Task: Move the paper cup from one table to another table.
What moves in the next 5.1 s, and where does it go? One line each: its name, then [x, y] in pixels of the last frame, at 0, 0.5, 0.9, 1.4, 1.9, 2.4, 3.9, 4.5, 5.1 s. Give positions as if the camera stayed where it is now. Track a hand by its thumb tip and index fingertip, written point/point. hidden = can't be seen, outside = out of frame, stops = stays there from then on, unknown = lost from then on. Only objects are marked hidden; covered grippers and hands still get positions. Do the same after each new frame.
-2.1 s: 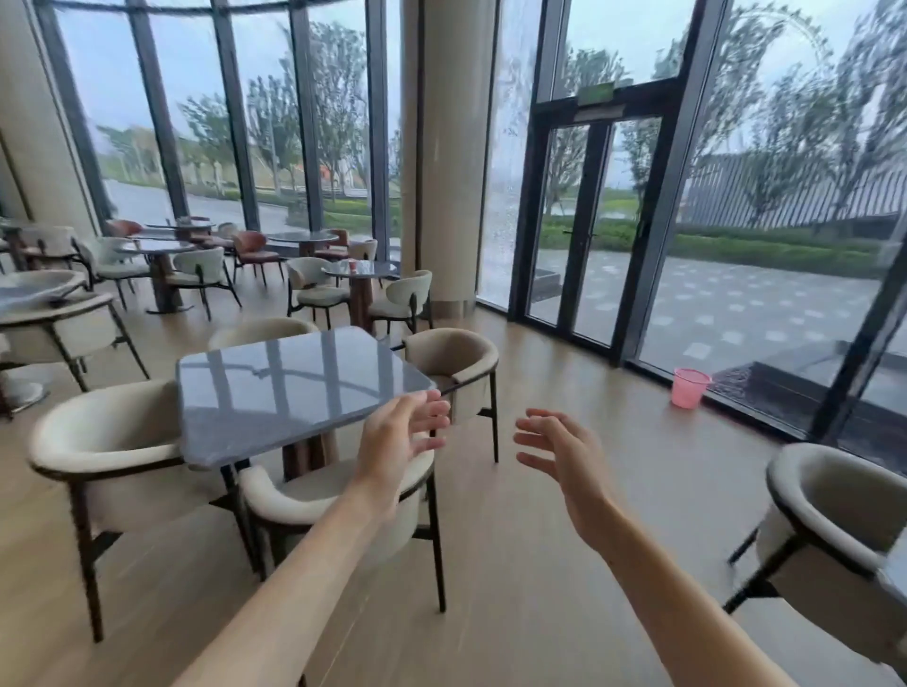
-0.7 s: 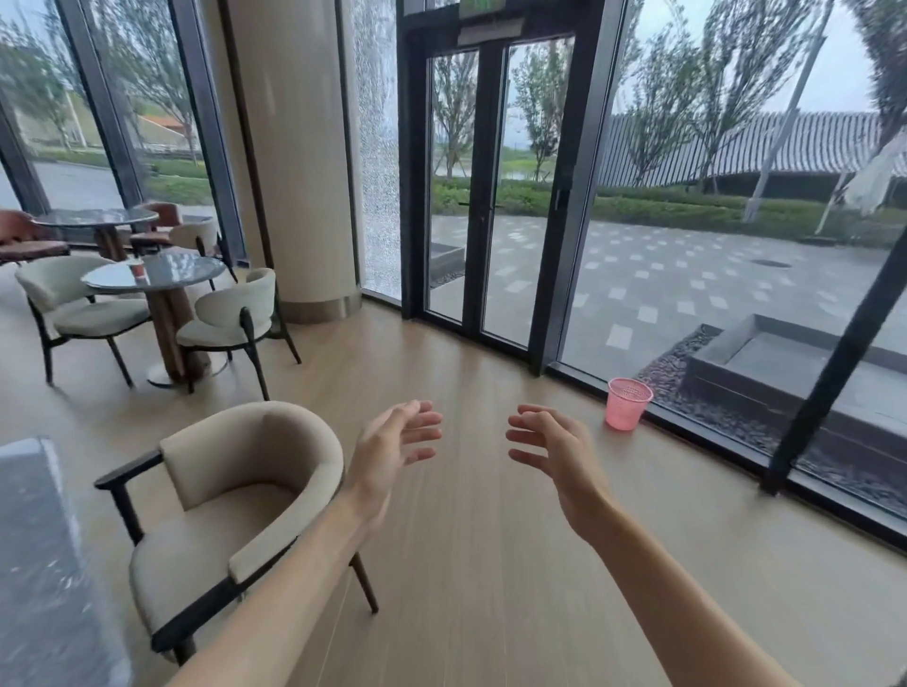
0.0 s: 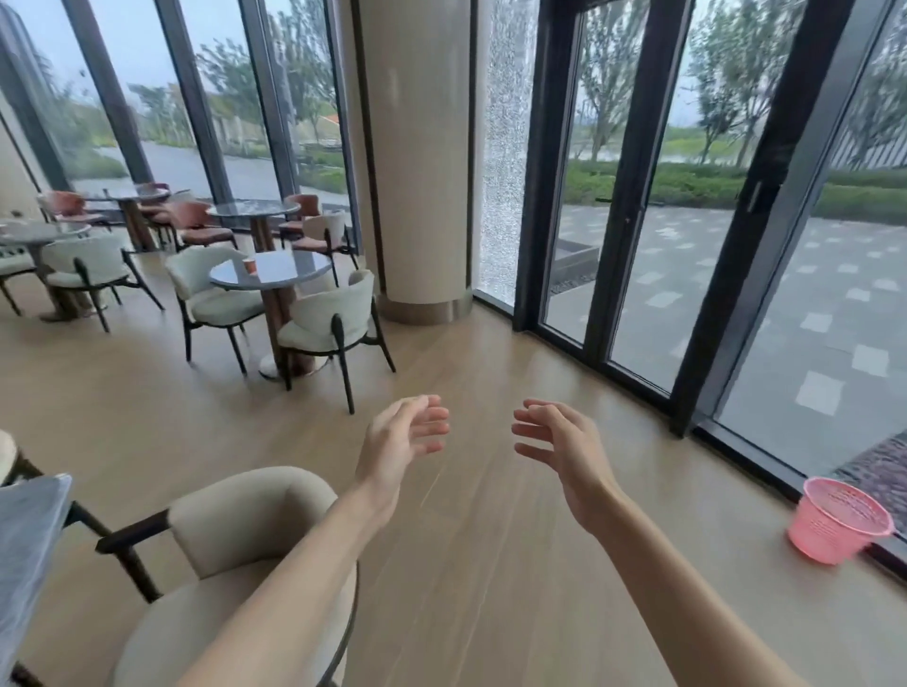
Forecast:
red paper cup: [251, 265] [251, 265] [251, 265] [251, 265] [251, 265] [251, 265] [250, 264] [267, 237] [310, 227]
left hand: [420, 403]/[442, 407] [388, 308]/[399, 311] [365, 264]/[372, 267] [328, 235]/[334, 237] [272, 238]/[277, 240] [238, 231]/[243, 232] [242, 256]/[245, 257] [260, 231]/[262, 229] [302, 214]/[307, 218]
right hand: [532, 416]/[518, 409] [446, 307]/[439, 304] [408, 262]/[403, 262] [368, 233]/[362, 234] [312, 234]/[308, 235] [271, 227]/[270, 228] [244, 261]/[254, 257] [255, 227]/[270, 232] [298, 218]/[312, 217]

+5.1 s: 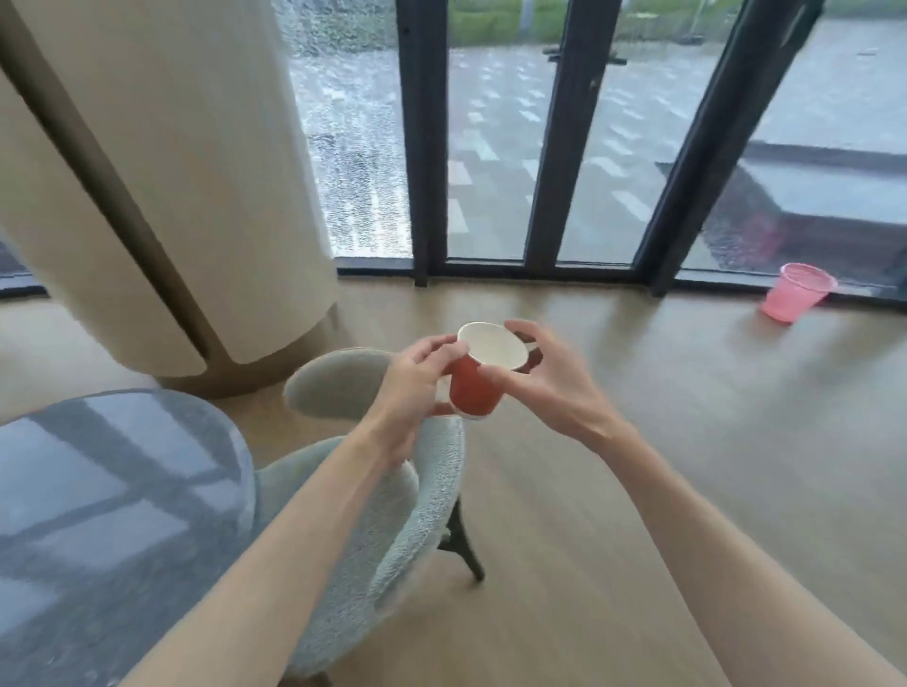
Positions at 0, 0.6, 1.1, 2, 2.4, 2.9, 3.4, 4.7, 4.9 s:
red paper cup: [485, 367] outside outside outside outside outside hidden hidden hidden
left hand: [460, 345]/[469, 346] outside outside outside outside outside unknown
right hand: [475, 372]/[498, 331] outside outside outside outside outside unknown

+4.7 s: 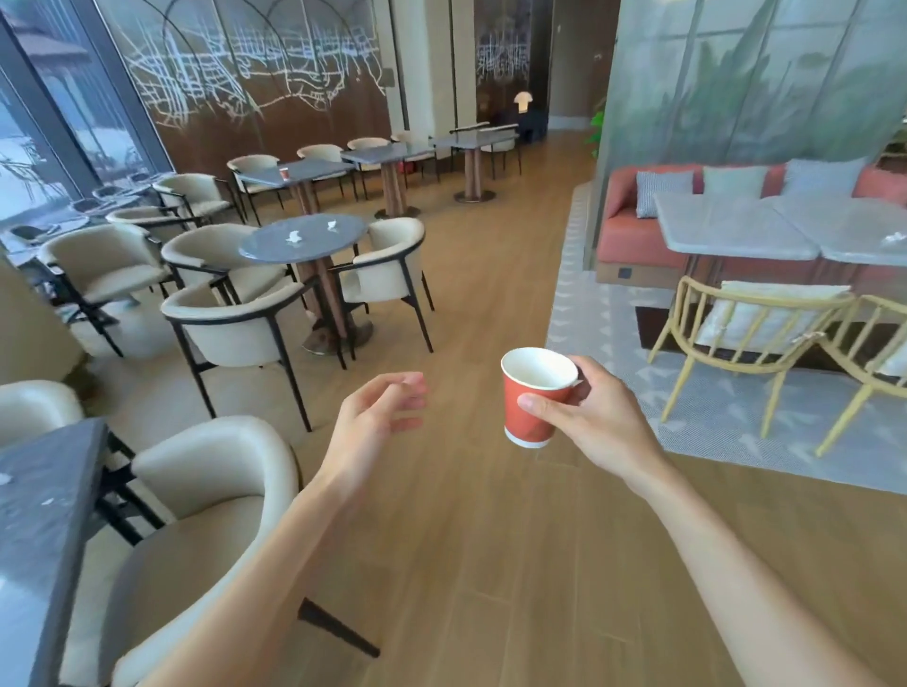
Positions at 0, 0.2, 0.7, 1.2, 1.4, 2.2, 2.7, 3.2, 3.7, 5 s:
red paper cup: [536, 397] [524, 341] [508, 242] [490, 199] [479, 181] [473, 158] [452, 147] [422, 147] [386, 138] [302, 146]
left hand: [405, 387]/[428, 384] [437, 301]/[449, 303] [441, 208]/[452, 206] [456, 165]/[462, 167] [455, 145]/[460, 146] [452, 135]/[456, 137] [441, 124]/[444, 125] [415, 125]/[417, 125] [382, 117]/[383, 117] [296, 126]/[297, 126]
right hand: [519, 401]/[538, 362] [511, 325]/[526, 300] [489, 215]/[500, 203] [484, 173]/[490, 165] [477, 155]/[480, 147] [468, 137]/[472, 131] [455, 127]/[455, 122] [426, 128]/[425, 123] [390, 121]/[388, 116] [302, 131]/[301, 126]

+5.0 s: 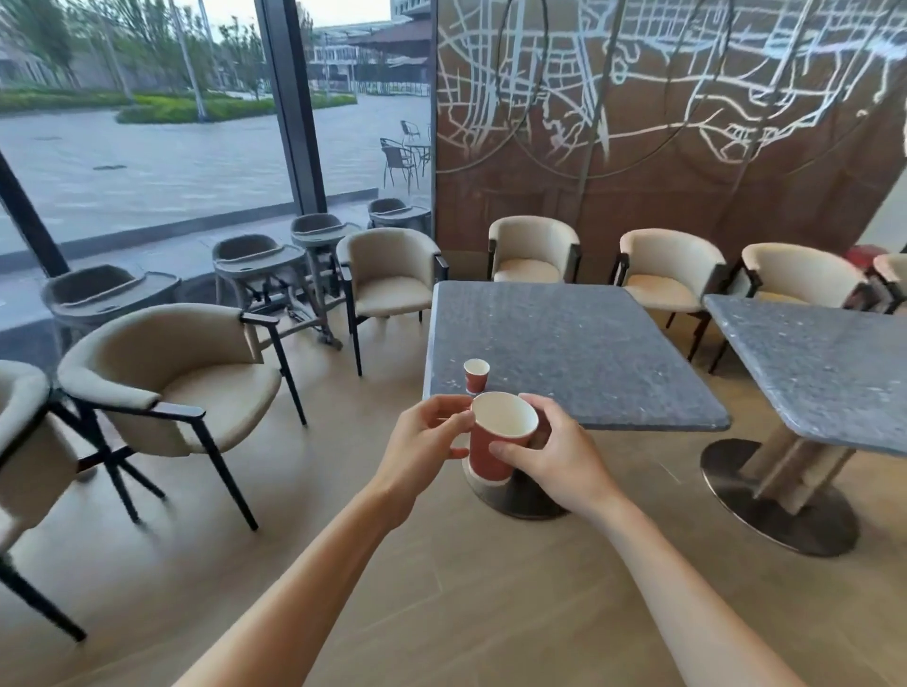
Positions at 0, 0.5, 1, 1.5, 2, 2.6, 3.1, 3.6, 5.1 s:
red paper cup: [500, 435] [485, 348] [485, 358] [482, 392] [480, 407] [478, 406] [478, 406] hidden hidden
left hand: [468, 412]/[477, 405] [472, 319]/[474, 315] [471, 324]/[475, 316] [468, 353]/[471, 347] [470, 371]/[470, 366] [449, 310]/[451, 310] [365, 309]/[369, 307] [359, 664]/[343, 637] unknown
right hand: [489, 452]/[511, 400] [482, 333]/[493, 309] [474, 331]/[488, 318] [473, 361]/[486, 350] [479, 374]/[488, 359] [467, 305]/[469, 300] [390, 298]/[378, 305] [341, 536]/[309, 556] unknown

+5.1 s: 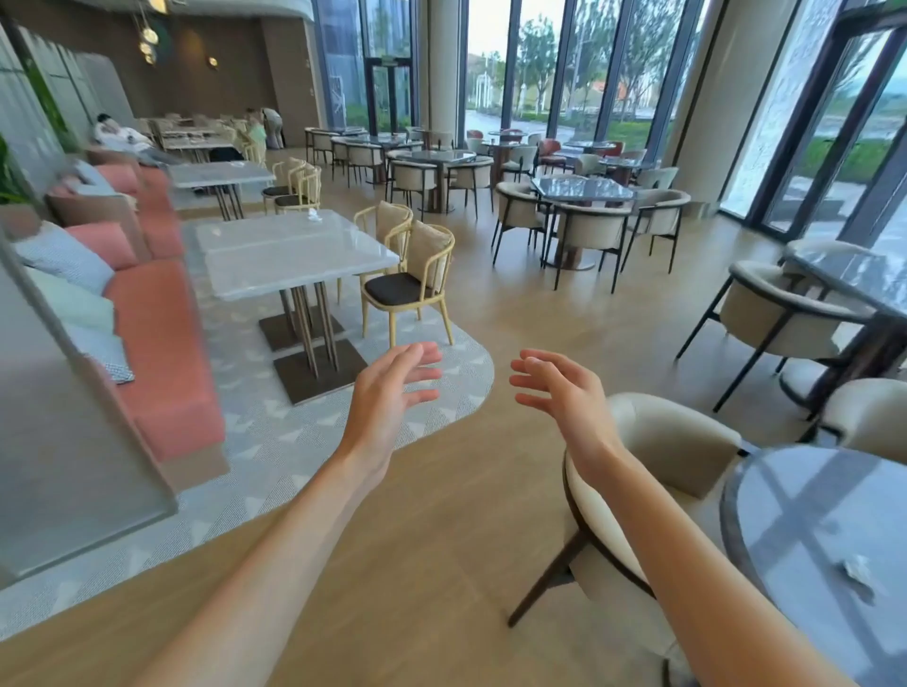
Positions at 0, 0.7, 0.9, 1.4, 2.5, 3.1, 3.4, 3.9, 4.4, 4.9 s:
left hand: [416, 349]/[439, 352] [437, 179]/[451, 183] [459, 156]/[471, 163] [488, 141]/[496, 147] [530, 128]/[534, 130] [513, 128]/[516, 131] [503, 123]/[505, 126] [490, 119]/[492, 121] [477, 117]/[479, 120] [463, 116]/[465, 119]
right hand: [530, 364]/[519, 356] [499, 195]/[494, 194] [510, 172]/[505, 173] [527, 152]/[523, 151] [551, 134]/[548, 133] [530, 133]/[527, 133] [520, 127]/[517, 129] [503, 122]/[502, 122] [491, 122]/[489, 122] [475, 119]/[474, 120]

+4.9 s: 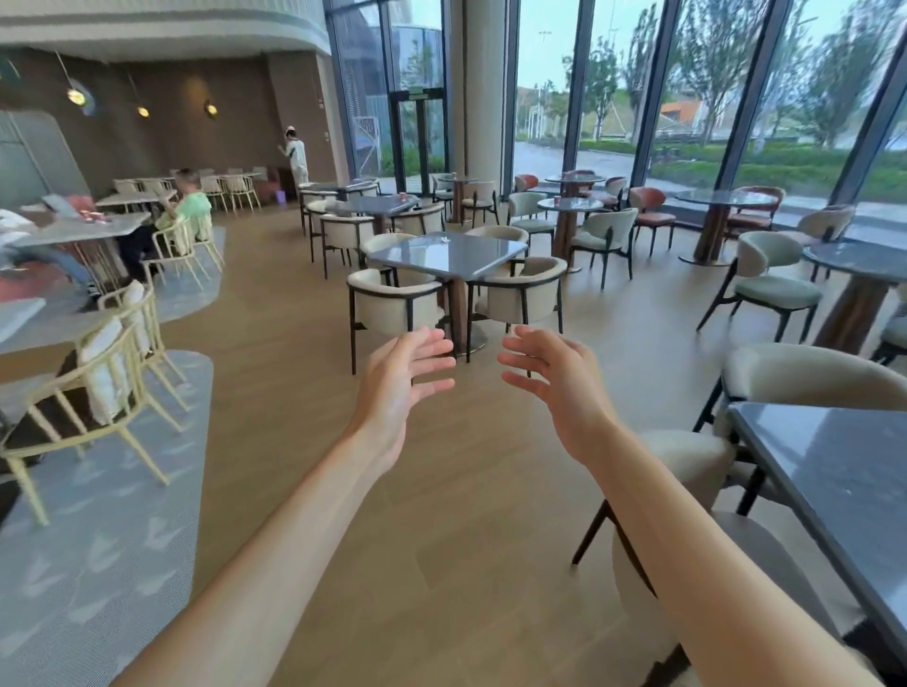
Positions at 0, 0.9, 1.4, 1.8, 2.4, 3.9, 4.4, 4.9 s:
left hand: [421, 333]/[443, 338] [605, 215]/[615, 222] [619, 199]/[627, 203] [619, 185]/[626, 189] [586, 174]/[592, 178] [599, 167]/[601, 169] [590, 167]/[592, 169] [578, 168]/[579, 170]
right hand: [526, 337]/[512, 334] [661, 235]/[655, 233] [658, 210]/[655, 209] [655, 195]/[652, 196] [616, 181]/[614, 181] [614, 169]/[612, 169] [604, 169]/[603, 168] [591, 170]/[590, 170]

